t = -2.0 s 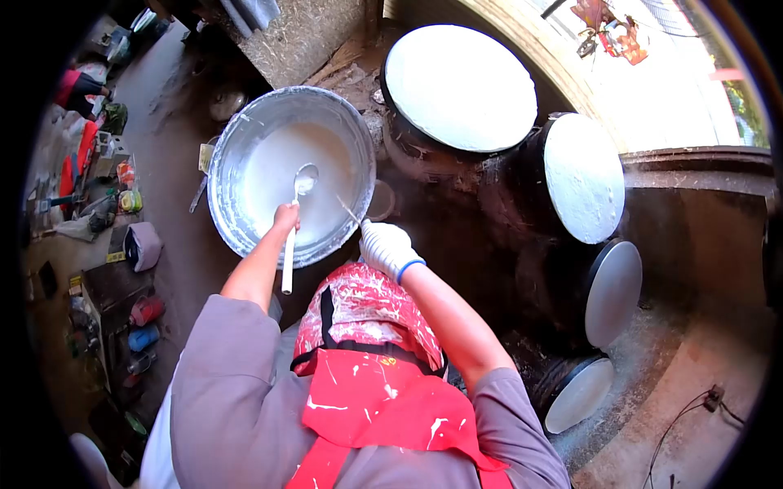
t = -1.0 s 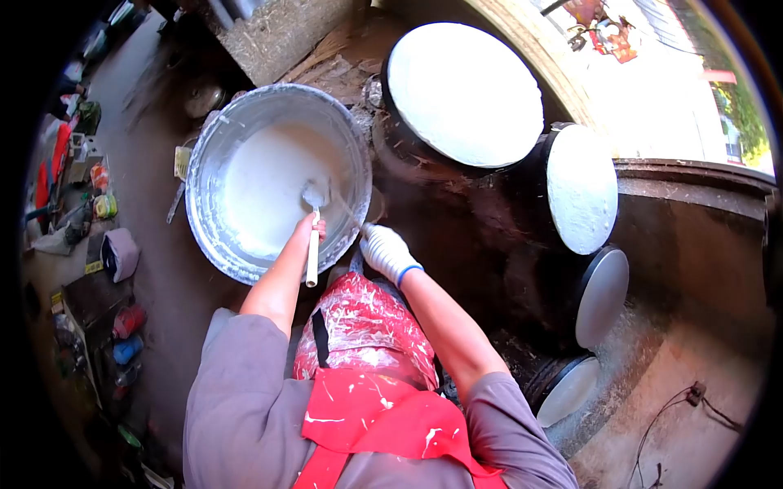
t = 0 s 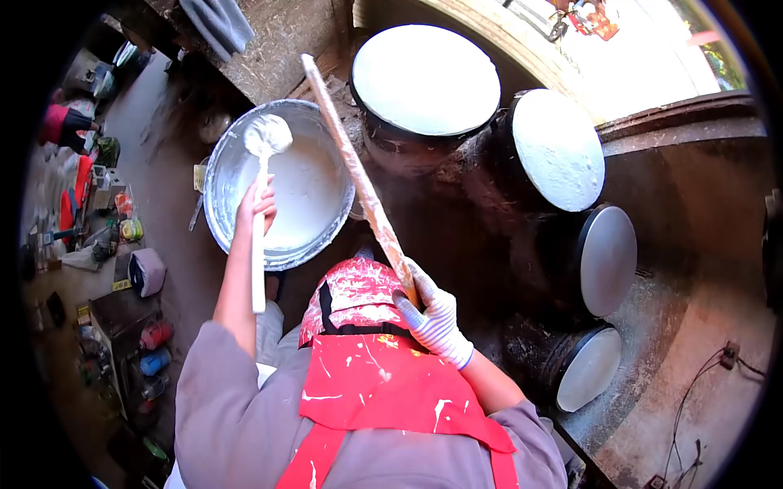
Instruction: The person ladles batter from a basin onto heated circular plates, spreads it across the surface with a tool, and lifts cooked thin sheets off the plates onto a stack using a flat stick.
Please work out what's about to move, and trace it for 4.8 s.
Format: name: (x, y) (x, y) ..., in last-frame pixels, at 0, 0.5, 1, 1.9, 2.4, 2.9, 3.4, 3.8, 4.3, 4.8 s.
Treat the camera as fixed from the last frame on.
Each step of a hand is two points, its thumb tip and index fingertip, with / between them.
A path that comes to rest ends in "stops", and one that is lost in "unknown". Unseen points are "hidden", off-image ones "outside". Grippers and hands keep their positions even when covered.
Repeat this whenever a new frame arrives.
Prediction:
metal ladle with white handle: (261, 199) (300, 219) (358, 218) (414, 247) (417, 245) (449, 260) (509, 314) (575, 327) (579, 315) (584, 282)
flat wooden spreading stick: (363, 187) (383, 188) (369, 234) (416, 263) (420, 257) (459, 276) (525, 327) (580, 378) (567, 350) (557, 325)
left hand: (255, 180)/(270, 176) (295, 202)/(313, 203) (364, 204)/(380, 199) (416, 243)/(430, 241) (430, 246)/(439, 245) (475, 269)/(478, 268) (534, 314)/(523, 322) (593, 328)/(580, 334) (591, 320)/(584, 320) (587, 295)/(595, 289)
right hand: (396, 299)/(406, 264) (399, 280)/(401, 258) (477, 298)/(493, 242) unknown

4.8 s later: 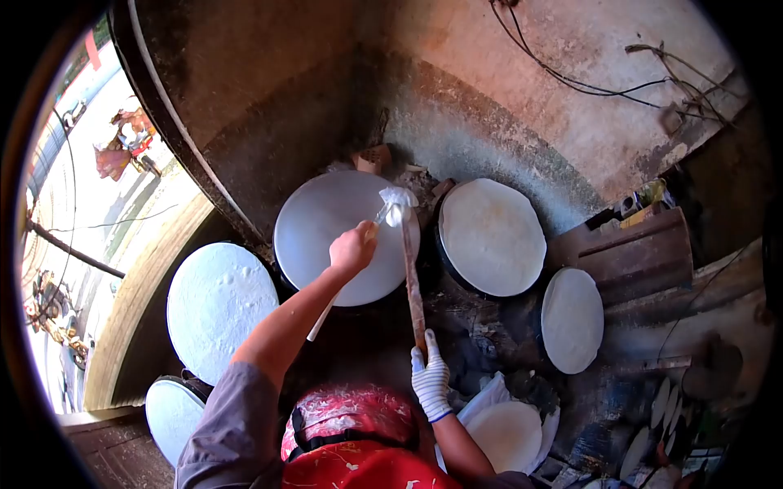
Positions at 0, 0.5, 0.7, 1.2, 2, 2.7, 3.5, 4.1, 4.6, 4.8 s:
metal ladle with white handle: (358, 244) (345, 220) (340, 214) (300, 229) (284, 251) (292, 276) (286, 311) (276, 330) stops
flat wooden spreading stick: (412, 281) (403, 269) (391, 259) (379, 227) (364, 212) (375, 219) (341, 239) (343, 196) (355, 233) (363, 246)
left hand: (375, 240)/(369, 224) (357, 220)/(356, 205) (352, 215)/(352, 195) (309, 224)/(302, 207) (294, 248)/(284, 229) (296, 261)/(295, 260) (280, 292)/(283, 288) (270, 316)/(274, 310) (275, 316)/(278, 312) (275, 316)/(279, 313)
right hand: (415, 350)/(430, 331) (388, 323)/(402, 310) (371, 302)/(385, 291) (367, 271)/(375, 262) (376, 263)/(379, 253) (398, 246)/(396, 236) (397, 246)/(390, 238) (385, 217)/(381, 213) (394, 238)/(386, 233) (410, 242)/(403, 237)

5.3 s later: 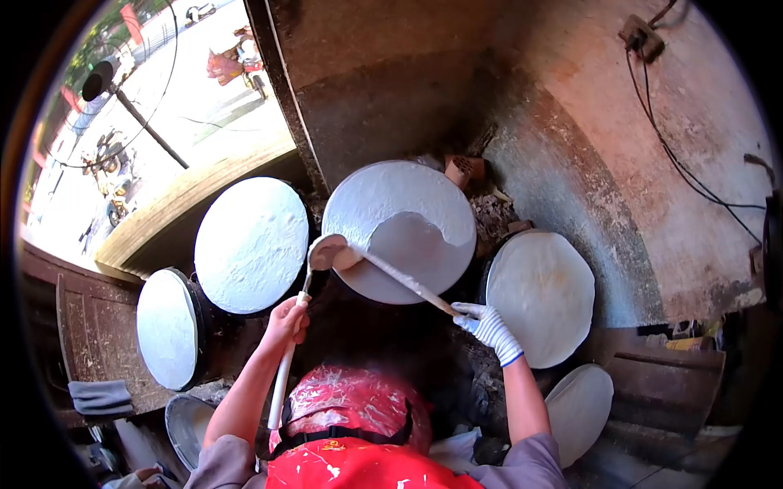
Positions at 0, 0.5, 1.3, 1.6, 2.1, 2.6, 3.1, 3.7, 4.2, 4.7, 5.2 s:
metal ladle with white handle: (297, 318) (244, 308) (242, 338) (265, 347) (296, 349) (310, 350) (309, 346) (307, 341) (287, 337) (284, 341) (282, 345)
flat wooden spreading stick: (400, 278) (336, 255) (356, 305) (353, 309) (451, 304) (430, 309) (447, 288) (462, 238) (459, 274) (416, 243) (441, 274)
left hand: (304, 303)/(311, 302) (242, 305)/(261, 296) (243, 334)/(259, 325) (261, 339)/(276, 331) (293, 341)/(309, 332) (304, 338)/(320, 332) unknown
right hand: (458, 317)/(457, 304) (324, 299)/(321, 298) (366, 355)/(359, 354) (372, 358)/(364, 361) (460, 347)/(446, 353) (460, 349)/(451, 359) (470, 343)/(459, 356) (468, 293)/(476, 282) (445, 321)/(454, 305) (416, 292)/(425, 278) (427, 326)/(436, 315)

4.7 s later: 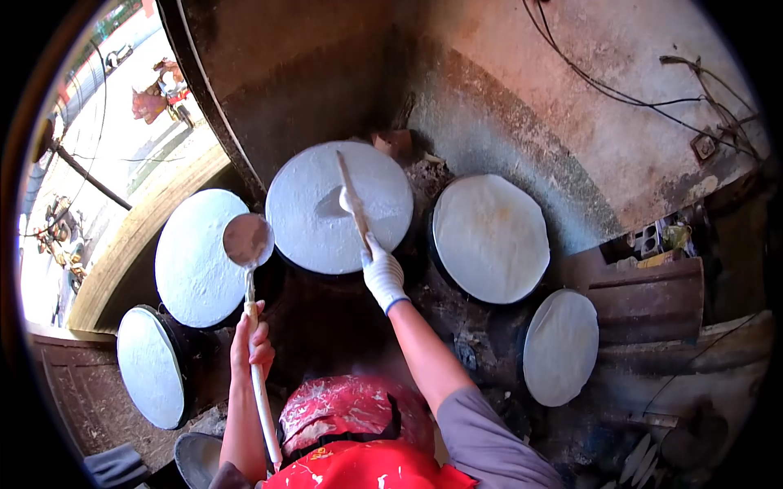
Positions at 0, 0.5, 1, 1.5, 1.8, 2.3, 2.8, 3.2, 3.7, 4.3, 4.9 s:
metal ladle with white handle: (252, 326) (251, 331) (250, 336) (266, 268) (281, 277) (251, 243) (234, 287) (347, 279) (387, 235) (334, 241) (380, 325)
flat wooden spreading stick: (355, 208) (386, 232) (370, 241) (355, 243) (386, 253) (344, 311) (322, 271) (339, 259) (389, 261) (326, 256) (365, 343)
thin round cooked sheet with golden patch: (491, 238) (491, 238) (491, 238) (491, 238) (491, 238) (491, 238) (491, 238) (491, 238) (486, 237) (565, 288) (477, 463)
right hand: (367, 253)/(372, 239) (386, 285)/(392, 273) (377, 296)/(381, 278) (404, 265)/(399, 254) (410, 293)/(401, 293) (371, 356)/(372, 335) (343, 329)/(343, 313) (382, 309)/(369, 325) (524, 202)/(527, 191) (623, 315)/(625, 305) (436, 488)/(455, 481)

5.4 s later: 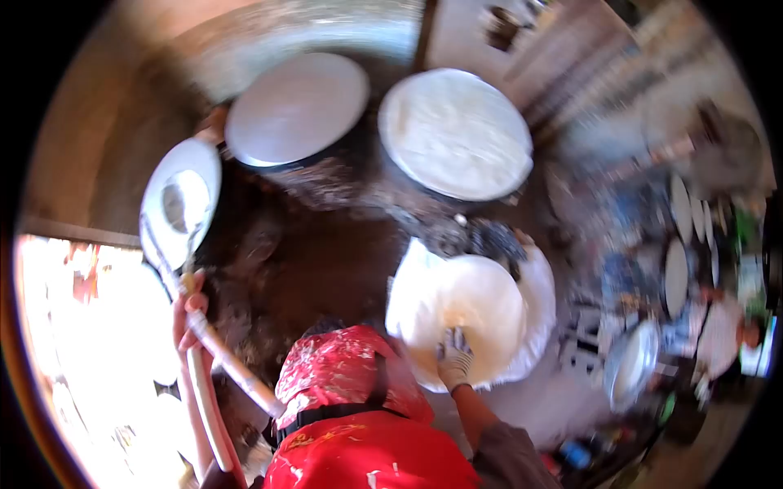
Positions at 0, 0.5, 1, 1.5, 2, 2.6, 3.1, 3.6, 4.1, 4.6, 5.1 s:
metal ladle with white handle: (188, 300) (131, 373) (162, 453) (146, 431) (134, 424) (119, 426) (117, 413) (115, 404) (134, 415) (157, 431) (309, 457)
flat wooden spreading stick: (202, 333) (141, 374) (164, 443) (150, 422) (118, 410) (48, 297) (69, 201) (82, 180) (97, 179) (116, 240) (237, 441)
thin round cooked sheet with golden patch: (462, 318) (459, 293) stops
left hand: (177, 299)/(198, 279) (124, 365)/(129, 350) (148, 444)/(149, 429) (136, 428)/(139, 413) (118, 417)/(121, 401) (105, 425)/(110, 410) (104, 413)/(108, 397) (100, 404)/(103, 381) (121, 415)/(123, 394) (147, 432)/(144, 410) (300, 458)/(306, 455)
right hand: (439, 345)/(449, 328) (265, 339)/(261, 323) (240, 375)/(239, 364) (198, 323)/(200, 330) (108, 401)/(123, 407) (56, 283)/(66, 292) (78, 193)/(88, 200) (93, 169)/(103, 178) (107, 175)/(118, 182) (131, 239)/(141, 240) (238, 424)/(240, 419)

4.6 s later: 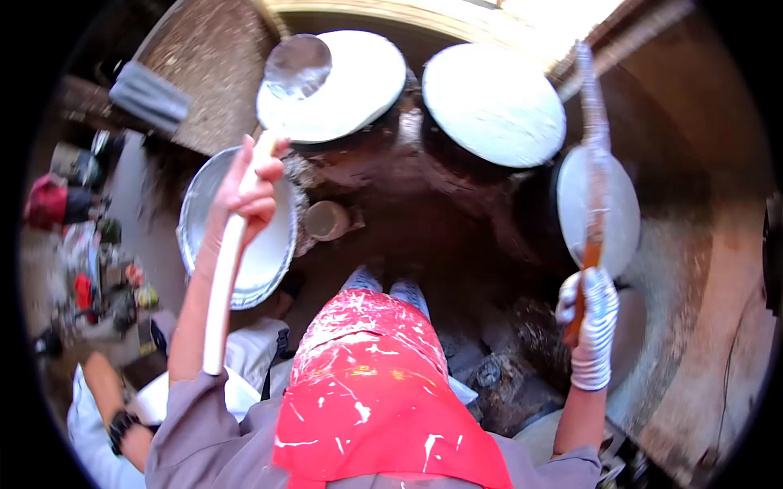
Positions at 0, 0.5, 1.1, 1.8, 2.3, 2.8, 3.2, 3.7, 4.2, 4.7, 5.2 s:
metal ladle with white handle: (250, 181) (249, 265) (269, 254) (151, 264) (200, 283) (261, 242) (544, 344) (612, 411) (615, 399) (646, 383) (650, 348)
flat wooden spreading stick: (597, 196) (263, 225) (260, 225) (215, 245) (227, 238) (344, 204) (602, 421) (588, 436) (587, 426) (601, 414) (633, 400)
left hand: (242, 148)/(283, 145) (247, 253)/(251, 259) (265, 241)/(271, 246) (143, 256)/(156, 237) (193, 270)/(203, 264) (258, 235)/(275, 234) (562, 345)/(559, 352) (622, 418)/(616, 416) (616, 408)/(623, 401) (642, 391)/(652, 392) (650, 357)/(660, 352)
right hand: (588, 271)/(575, 255) (288, 246)/(293, 240) (276, 234)/(278, 230) (305, 321)/(281, 285) (306, 339)/(288, 305) (360, 342)/(376, 308) (517, 457)/(535, 454) (540, 452)/(550, 453) (550, 431)/(559, 435) (582, 400)/(578, 407) (615, 390)/(611, 396)

